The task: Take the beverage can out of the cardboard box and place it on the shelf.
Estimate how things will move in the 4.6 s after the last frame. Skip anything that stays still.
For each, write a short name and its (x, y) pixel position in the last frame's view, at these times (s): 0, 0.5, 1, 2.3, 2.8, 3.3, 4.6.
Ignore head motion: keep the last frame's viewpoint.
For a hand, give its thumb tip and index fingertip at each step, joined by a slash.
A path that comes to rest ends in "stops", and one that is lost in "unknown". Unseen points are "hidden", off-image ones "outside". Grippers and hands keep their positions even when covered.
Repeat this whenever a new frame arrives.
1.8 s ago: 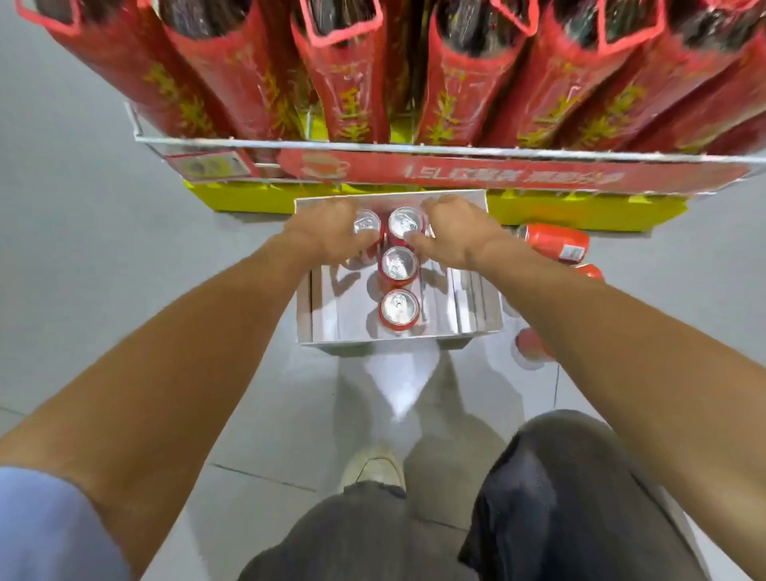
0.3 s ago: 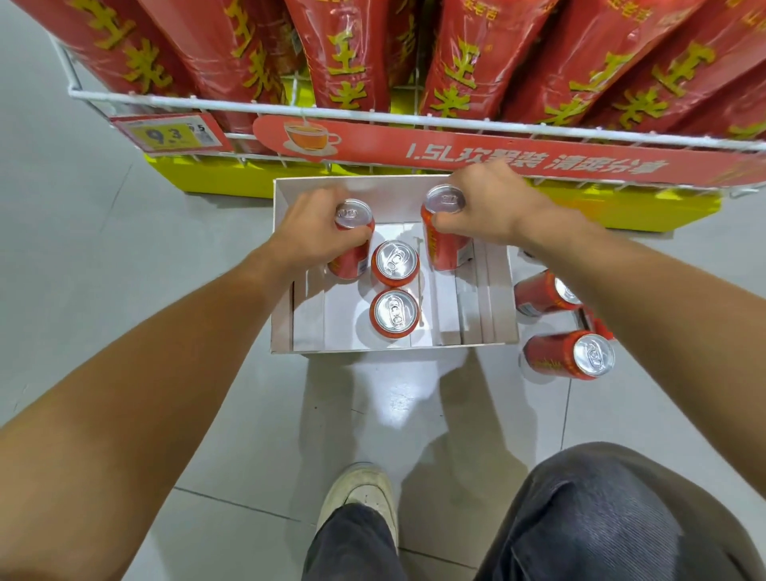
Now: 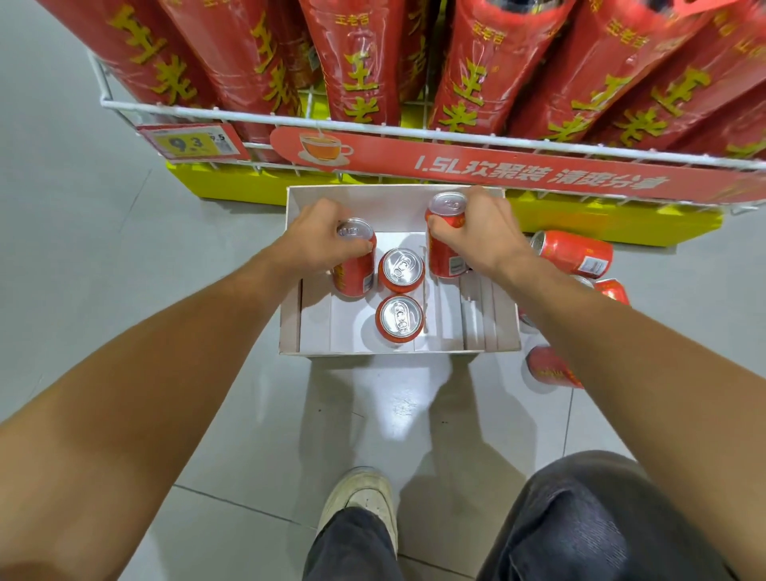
red beverage can: (353, 258) (356, 273) (356, 162) hidden hidden hidden hidden
red beverage can: (448, 235) (449, 236) (485, 138) hidden hidden hidden hidden
left hand: (371, 243)/(358, 245) (376, 261)/(359, 243) (370, 155)/(355, 137) unknown
right hand: (430, 217)/(444, 215) (430, 228)/(455, 205) (470, 112)/(479, 102) unknown

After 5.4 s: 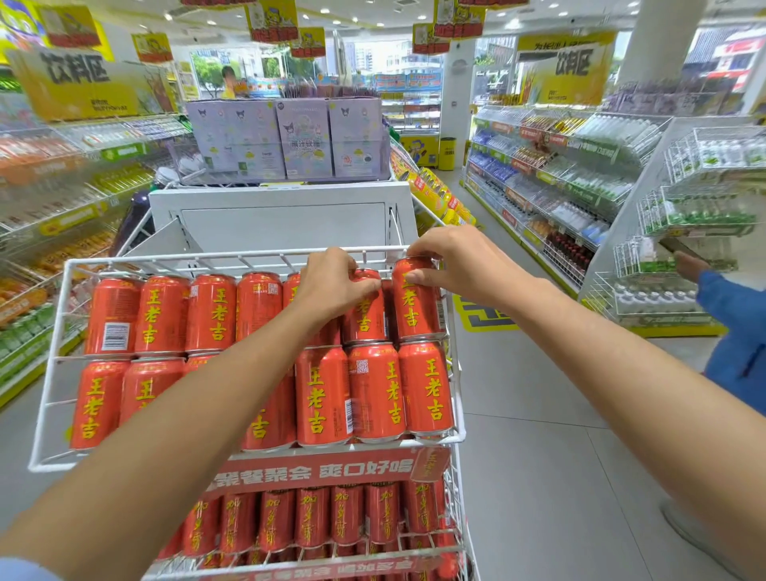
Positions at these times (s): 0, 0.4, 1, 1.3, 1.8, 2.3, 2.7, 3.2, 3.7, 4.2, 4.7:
red beverage can: (415, 298) (414, 299) (404, 314) stops
left hand: (380, 282)/(352, 292) (374, 286)/(357, 278) (333, 296)/(310, 273) (182, 413)/(168, 352) outside outside outside outside outside outside outside
right hand: (409, 275)/(410, 255) (409, 273)/(410, 252) (390, 271)/(409, 252) (290, 385)/(363, 340) outside outside outside outside outside outside outside

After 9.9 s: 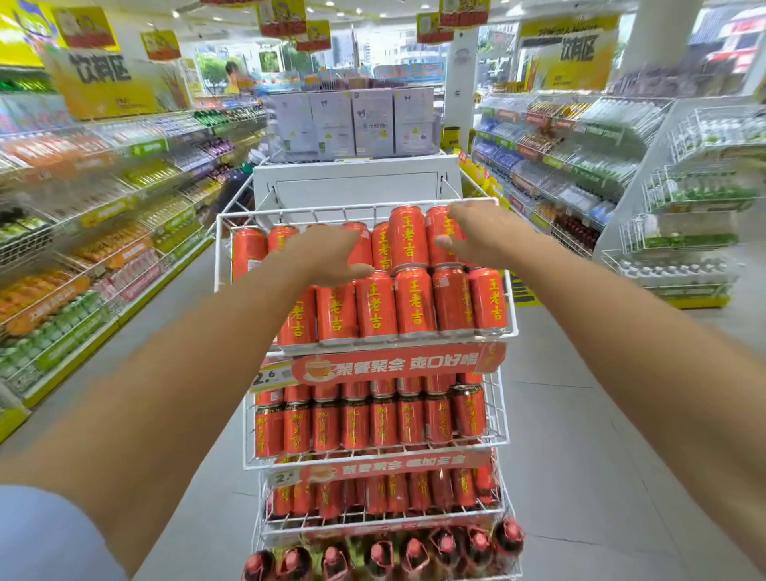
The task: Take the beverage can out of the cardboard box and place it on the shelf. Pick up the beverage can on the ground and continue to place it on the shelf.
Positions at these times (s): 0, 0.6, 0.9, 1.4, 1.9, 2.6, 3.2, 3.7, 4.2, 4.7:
red beverage can: outside outside outside outside outside outside outside outside (458, 475) (348, 352)
red beverage can: outside outside outside outside outside outside outside outside (503, 449) (403, 331)
left hand: (372, 268)/(350, 243) (350, 385)/(328, 354) (378, 436)/(356, 399) (433, 518)/(407, 489) outside outside outside outside (469, 467)/(445, 428) (371, 332)/(343, 315)
right hand: (434, 238)/(462, 232) (389, 375)/(418, 345) (431, 418)/(454, 394) (472, 506)/(484, 482) outside outside outside outside (479, 449)/(496, 408) (376, 327)/(409, 300)

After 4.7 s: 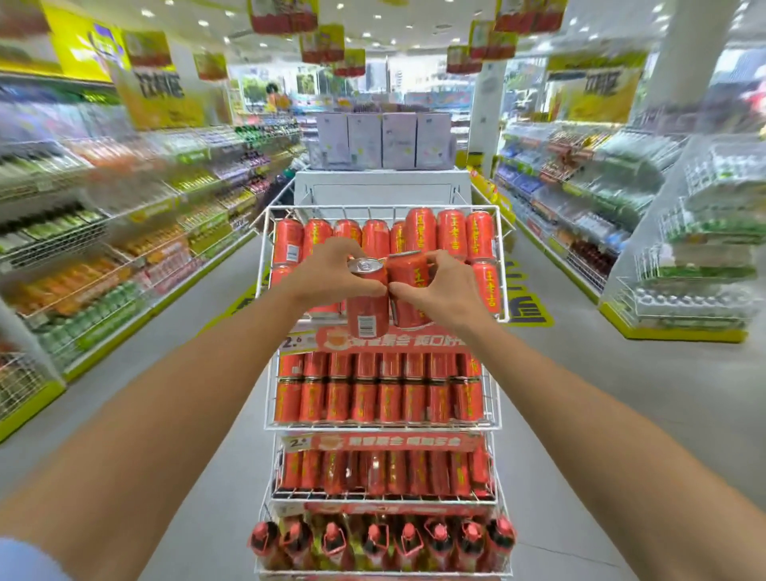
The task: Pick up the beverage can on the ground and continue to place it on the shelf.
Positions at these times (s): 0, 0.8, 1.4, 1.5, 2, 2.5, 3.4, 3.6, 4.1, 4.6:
red beverage can: (367, 297) (351, 226) (355, 229) (356, 231) (359, 234) (359, 236) (359, 234) (359, 234) (359, 234) hidden
red beverage can: (409, 289) (386, 226) (386, 230) (386, 230) (389, 232) (391, 235) (391, 234) (391, 234) (391, 234) hidden
left hand: (385, 287)/(365, 275) (367, 214)/(338, 219) (354, 214)/(347, 204) (352, 217)/(348, 206) (367, 220)/(358, 207) (361, 223)/(360, 207) (354, 233)/(340, 220) (359, 269)/(345, 249) (387, 411)/(363, 379) (386, 559)/(364, 525)
right hand: (389, 283)/(416, 269) (365, 216)/(399, 211) (368, 220)/(396, 203) (367, 219)/(394, 206) (372, 223)/(392, 208) (378, 230)/(393, 213) (380, 224)/(402, 220) (385, 254)/(412, 249) (431, 389)/(454, 360) (434, 554)/(452, 523)

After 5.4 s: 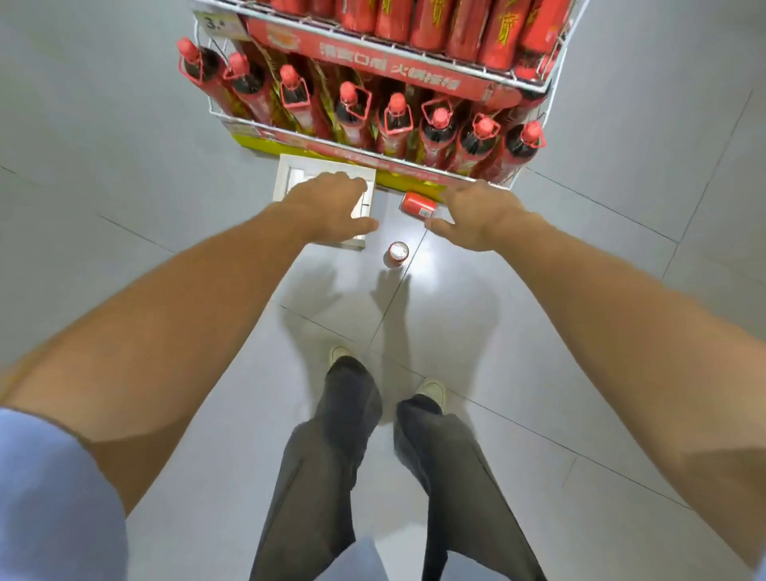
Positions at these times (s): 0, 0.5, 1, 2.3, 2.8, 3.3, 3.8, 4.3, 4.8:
red beverage can: (396, 254) (396, 254) (399, 254) (400, 248) (392, 179) hidden hidden hidden hidden
red beverage can: (418, 206) (418, 206) (411, 209) (430, 258) (428, 191) hidden hidden hidden hidden
left hand: (374, 220)/(357, 189) (393, 243)/(384, 227) (404, 268)/(397, 248) (404, 256)/(398, 235) (395, 193)/(389, 166) unknown
right hand: (427, 220)/(448, 205) (411, 225)/(427, 217) (409, 215)/(421, 205) (420, 251)/(434, 250) (415, 187)/(428, 163) unknown

